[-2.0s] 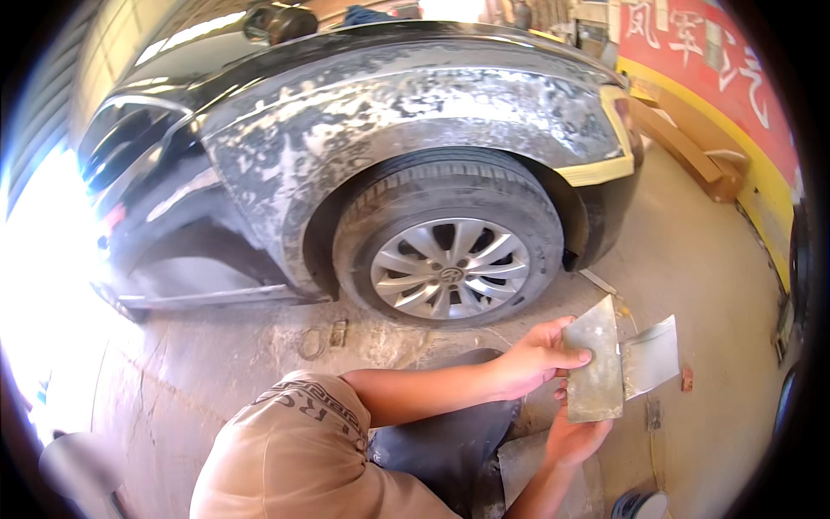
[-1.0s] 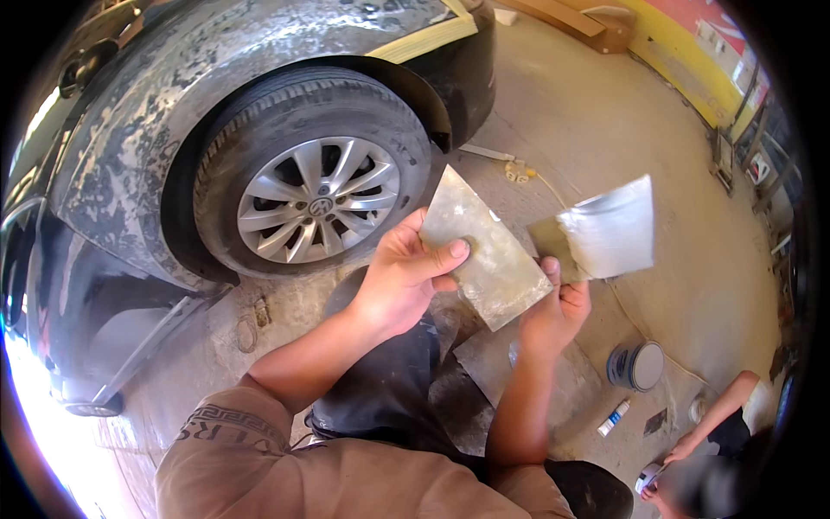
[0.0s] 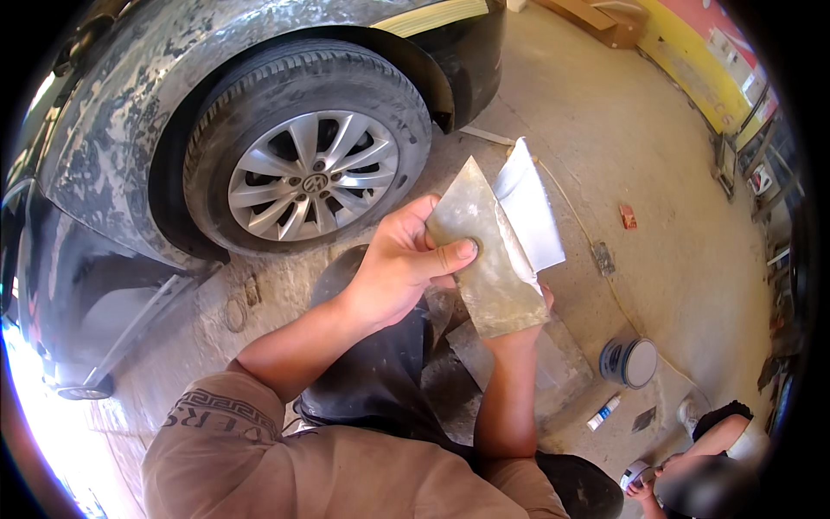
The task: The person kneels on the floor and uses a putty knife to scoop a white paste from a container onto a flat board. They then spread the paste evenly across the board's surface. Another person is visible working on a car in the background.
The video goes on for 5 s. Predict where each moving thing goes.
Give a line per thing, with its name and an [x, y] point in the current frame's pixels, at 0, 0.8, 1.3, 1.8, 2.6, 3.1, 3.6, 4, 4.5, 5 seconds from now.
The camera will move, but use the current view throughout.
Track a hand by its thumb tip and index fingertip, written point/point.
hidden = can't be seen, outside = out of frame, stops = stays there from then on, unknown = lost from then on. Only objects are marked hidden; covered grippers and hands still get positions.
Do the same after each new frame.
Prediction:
stained metal putty scraper with white residue: [488, 252] [480, 247] [474, 226] [500, 248] [493, 243] [487, 231] [502, 253] [505, 272] [506, 259] [504, 263]
shiny steel putty scraper: [529, 210] [581, 215] [606, 218] [599, 234] [588, 217] [581, 208] [590, 195] [560, 201] [555, 204] [578, 218]
left hand: [475, 245]/[472, 216] [462, 239]/[463, 212] [450, 218]/[456, 194] [470, 235]/[477, 214] [466, 234]/[470, 212] [458, 222]/[461, 196] [472, 239]/[479, 221] [483, 258]/[489, 238] [474, 241]/[483, 223] [480, 248]/[483, 233]
right hand: [468, 287]/[488, 256] [510, 268]/[519, 223] [576, 246]/[574, 237] [543, 265]/[556, 246] [480, 270]/[490, 258] [555, 247]/[556, 249] [555, 261]/[552, 243] [483, 293]/[508, 271] [526, 251]/[520, 239] [507, 293]/[530, 265]

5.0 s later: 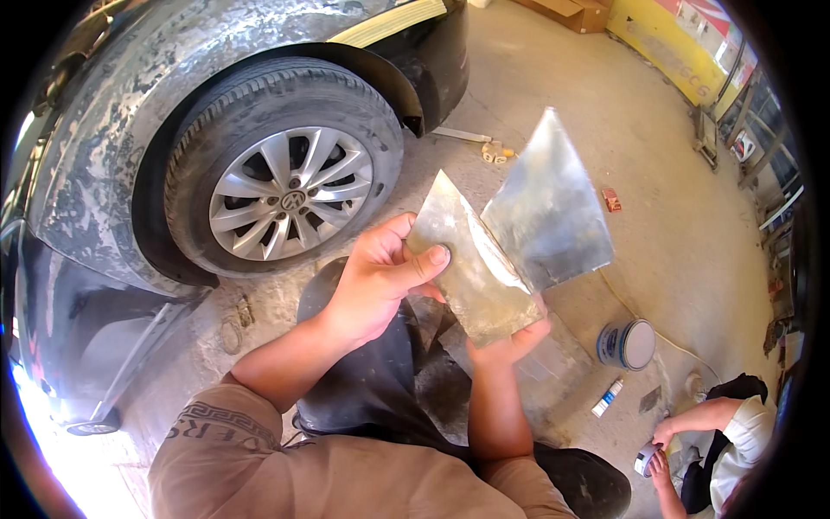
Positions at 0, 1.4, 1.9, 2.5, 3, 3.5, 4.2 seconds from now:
stained metal putty scraper with white residue: [473, 262] [449, 240] [474, 276] [465, 279] [471, 280] [422, 288] [420, 300]
shiny steel putty scraper: [547, 208] [546, 199] [566, 309] [498, 228] [512, 258] [578, 259] [522, 265]
left hand: [446, 250]/[450, 234] [408, 228]/[421, 200] [440, 258]/[454, 233] [436, 261]/[450, 239] [443, 262]/[452, 245] [416, 233]/[444, 228] [413, 237]/[449, 236]
right hand: [481, 292]/[502, 261] [536, 243]/[533, 231] [510, 264]/[482, 254] [502, 250]/[486, 258] [479, 267]/[453, 248] [529, 257]/[525, 296] [489, 261]/[476, 294]

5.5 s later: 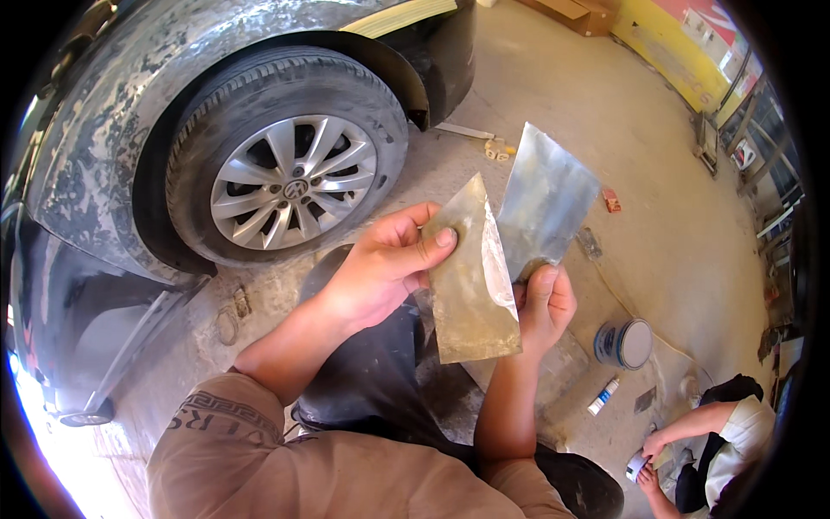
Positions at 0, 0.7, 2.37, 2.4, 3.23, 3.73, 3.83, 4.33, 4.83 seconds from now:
stained metal putty scraper with white residue: [472, 275] [442, 248] [409, 211] [413, 214] [468, 284] [474, 301] [453, 270] [449, 247] [313, 186]
shiny steel putty scraper: [545, 201] [525, 209] [521, 249] [522, 248] [577, 230] [503, 234] [489, 235] [509, 190] [376, 151]
left hand: [446, 230]/[465, 222] [407, 203]/[436, 193] [367, 179]/[395, 170] [368, 182]/[396, 173] [437, 234]/[454, 225] [452, 256]/[467, 246] [416, 226]/[437, 212] [402, 210]/[412, 193] [303, 173]/[315, 154]
right hand: [548, 264]/[524, 276] [541, 262]/[545, 243] [559, 266]/[566, 252] [556, 263]/[566, 250] [552, 260]/[535, 277] [492, 273]/[471, 279] [507, 266]/[490, 278] [493, 259]/[476, 259] [551, 286]/[546, 288]

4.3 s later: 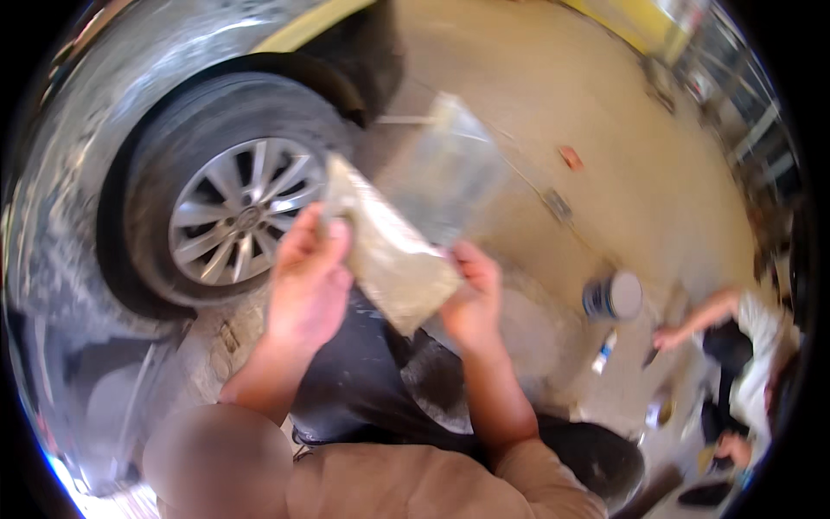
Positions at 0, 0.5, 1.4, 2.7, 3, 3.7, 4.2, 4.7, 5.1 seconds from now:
stained metal putty scraper with white residue: [386, 249] [250, 221] [258, 247] [189, 253] [201, 261] [196, 264] [200, 263] [218, 235] [230, 238]
shiny steel putty scraper: [438, 175] [303, 169] [319, 134] [217, 194] [227, 204] [222, 202] [226, 202] [254, 180] [229, 192]
white and blue hardener tube: [604, 352] [604, 352] [603, 334] [525, 335] [529, 334] [528, 335] [531, 337] [574, 306] [633, 279]
left hand: [330, 225]/[338, 205] [235, 212]/[245, 188] [281, 219]/[282, 177] [195, 225]/[217, 178] [203, 215]/[233, 168] [204, 209]/[234, 165] [199, 218]/[235, 170] [216, 213]/[239, 164] [242, 217]/[244, 192]
right hand: [437, 249]/[420, 254] [519, 256]/[515, 259] [599, 334]/[602, 339] [526, 327]/[529, 333] [534, 319]/[526, 331] [532, 320]/[526, 332] [531, 318]/[527, 336] [567, 308]/[572, 316] [627, 281]/[644, 282]

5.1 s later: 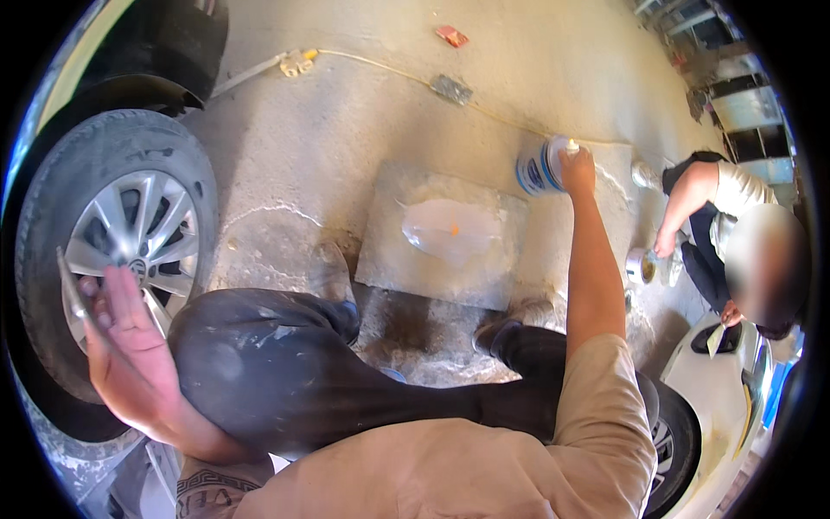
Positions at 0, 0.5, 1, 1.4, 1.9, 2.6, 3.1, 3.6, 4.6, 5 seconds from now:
stained metal putty scraper with white residue: [104, 337] [172, 295] [124, 270] [127, 320] [226, 310] [365, 265] [377, 290] [380, 286] stops
shiny steel putty scraper: [75, 292] [198, 188] [333, 168] [264, 278] [559, 102] [456, 294] [488, 257] [510, 231] [429, 193] [402, 213]
white and blue hardener tube: [572, 149] [570, 168] stops
left hand: [97, 312]/[91, 275] [133, 308]/[123, 277] [93, 300]/[89, 271] [127, 353]/[103, 320] [206, 322]/[190, 311] [353, 231]/[361, 230] [370, 267]/[375, 269] stops
right hand: [565, 152]/[584, 149] [370, 173]/[344, 174] [397, 142]/[371, 144] [309, 246]/[331, 282] [619, 123]/[594, 106] [472, 290]/[467, 295] [502, 249]/[503, 259] [514, 222]/[518, 232] [430, 188]/[435, 183] [407, 206]/[403, 201]

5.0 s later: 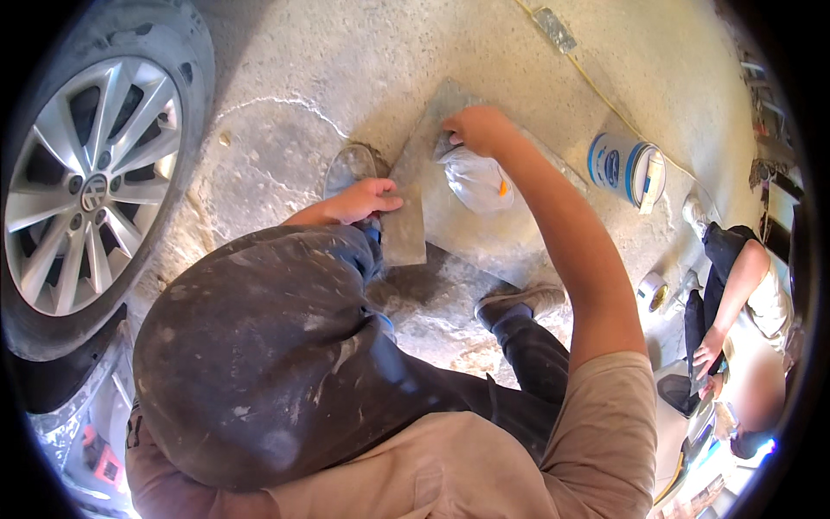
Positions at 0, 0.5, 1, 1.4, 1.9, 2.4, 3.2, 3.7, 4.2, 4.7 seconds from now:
shiny steel putty scraper: [447, 144] [533, 205] [502, 196] [499, 160] [497, 157] [510, 229] [504, 162] [503, 151] [503, 151] [517, 218]
right hand: [457, 139]/[454, 130] [526, 187]/[535, 189] [517, 180]/[516, 192] [508, 173]/[504, 162] [502, 179]/[495, 158] [522, 223]/[518, 226] [520, 179]/[523, 165] [505, 181]/[498, 157] [502, 181]/[497, 159] [524, 213]/[525, 214]

